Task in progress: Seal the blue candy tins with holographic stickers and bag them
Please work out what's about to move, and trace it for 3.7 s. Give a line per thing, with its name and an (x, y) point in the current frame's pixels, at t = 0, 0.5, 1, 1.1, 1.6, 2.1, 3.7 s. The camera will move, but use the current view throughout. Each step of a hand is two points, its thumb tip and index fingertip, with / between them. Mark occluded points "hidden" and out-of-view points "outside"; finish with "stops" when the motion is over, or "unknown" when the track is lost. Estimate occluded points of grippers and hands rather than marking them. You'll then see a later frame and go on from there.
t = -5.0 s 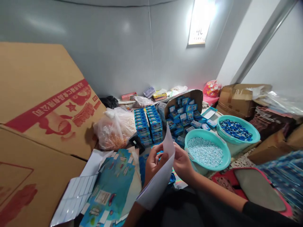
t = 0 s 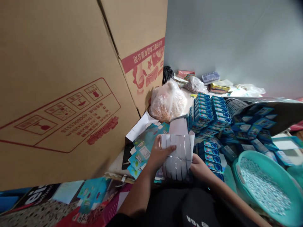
plain white backing sheet: (191, 142) (187, 132) (182, 130) (181, 129) (190, 127) (187, 124) (218, 127)
white sticker backing sheet with silver grid: (177, 157) (191, 153) (179, 154) (178, 152) (184, 147) (179, 145) (208, 145)
stack of flat teal cartons: (146, 148) (146, 148) (146, 148) (146, 148) (160, 150) (160, 150) (157, 150)
left hand: (176, 146)/(167, 137) (182, 161)/(177, 153) (175, 144)/(171, 137) (165, 137)/(163, 132) (152, 139)/(145, 136) (155, 145)/(149, 136) (147, 142)/(142, 142)
right hand: (179, 164)/(175, 162) (186, 156)/(185, 150) unknown

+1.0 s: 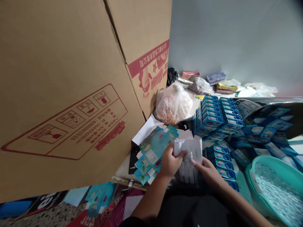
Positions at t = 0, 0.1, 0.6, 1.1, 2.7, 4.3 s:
plain white backing sheet: (190, 134) (189, 134) (198, 131) (195, 128) (229, 131) (221, 135)
white sticker backing sheet with silver grid: (188, 161) (189, 159) (194, 154) (188, 151) (221, 152) (215, 160)
stack of flat teal cartons: (153, 152) (153, 152) (167, 155) (167, 155) (164, 155) (166, 165)
left hand: (183, 149)/(178, 141) (172, 141)/(169, 136) (157, 143)/(151, 139) (162, 149)/(155, 140) (153, 146)/(147, 145) (143, 138)/(139, 140)

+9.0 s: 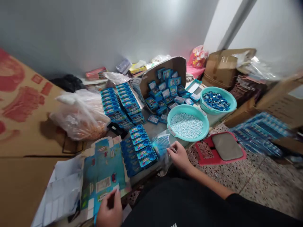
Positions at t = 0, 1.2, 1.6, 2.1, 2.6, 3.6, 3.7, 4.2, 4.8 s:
holographic sticker sheet: (162, 149) (161, 148) (160, 132) (150, 126) (144, 127) (150, 179) (154, 172) (160, 153) (159, 146)
clear plastic film: hidden (142, 158) (107, 181) hidden hidden hidden hidden hidden hidden
left hand: (118, 189)/(117, 191) (145, 181)/(140, 180) (87, 213)/(85, 212) (96, 182)/(83, 189) (132, 152)/(123, 147) (154, 180)/(139, 170) (154, 183)/(140, 172) (141, 168)/(140, 162) (138, 160)/(139, 154)
right hand: (167, 148)/(172, 150) (171, 133)/(162, 142) (170, 124)/(170, 125) (161, 128)/(164, 123) (156, 125)/(156, 120) unknown

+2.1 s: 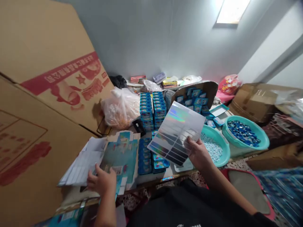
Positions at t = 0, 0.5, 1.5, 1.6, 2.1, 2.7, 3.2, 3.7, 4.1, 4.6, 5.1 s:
holographic sticker sheet: (177, 134) (173, 133) (176, 176) (181, 171) (187, 158) (187, 152) (184, 152) (184, 151) (182, 145) (194, 134) (195, 134)
left hand: (116, 164)/(106, 166) (160, 150)/(153, 143) (180, 179)/(171, 164) (179, 180)/(172, 166) (170, 164)/(171, 159) (166, 157)/(171, 152) (165, 155)/(171, 152) (166, 153)/(171, 150) (164, 159)/(166, 159) unknown
right hand: (189, 138)/(190, 135) (184, 134)/(183, 130) unknown

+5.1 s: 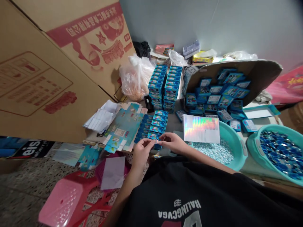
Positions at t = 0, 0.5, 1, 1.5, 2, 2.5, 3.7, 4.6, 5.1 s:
holographic sticker sheet: (202, 129) (202, 129) (202, 129) (202, 129) (202, 129) (202, 129) (191, 144) (184, 143) (183, 145)
left hand: (155, 140)/(152, 142) (155, 142)/(154, 144) (154, 141)/(153, 144) (154, 142)/(153, 145) (154, 142)/(153, 144) (150, 140)/(146, 135) (169, 136)/(177, 128) (169, 136)/(171, 135) (168, 136)/(172, 135)
right hand: (156, 143)/(158, 140) (159, 144)/(161, 144) (157, 146)/(163, 145) (160, 145)/(163, 149) (160, 145)/(163, 148) (163, 146)/(172, 150) (182, 132)/(182, 139) (177, 133)/(170, 133) (177, 134)/(170, 135)

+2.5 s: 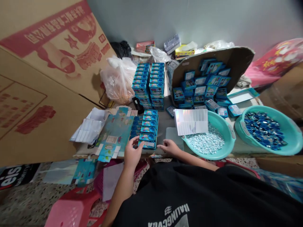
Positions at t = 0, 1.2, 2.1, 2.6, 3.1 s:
holographic sticker sheet: (191, 122) (181, 138) (174, 139) stops
left hand: (143, 141)/(139, 137) (156, 135)/(161, 125) (156, 135)/(157, 133) (156, 134)/(158, 134) (154, 137)/(156, 136)
right hand: (157, 144)/(167, 146) (167, 129)/(169, 135) (162, 130)/(157, 131) (164, 131)/(158, 134) (162, 135)/(156, 139)

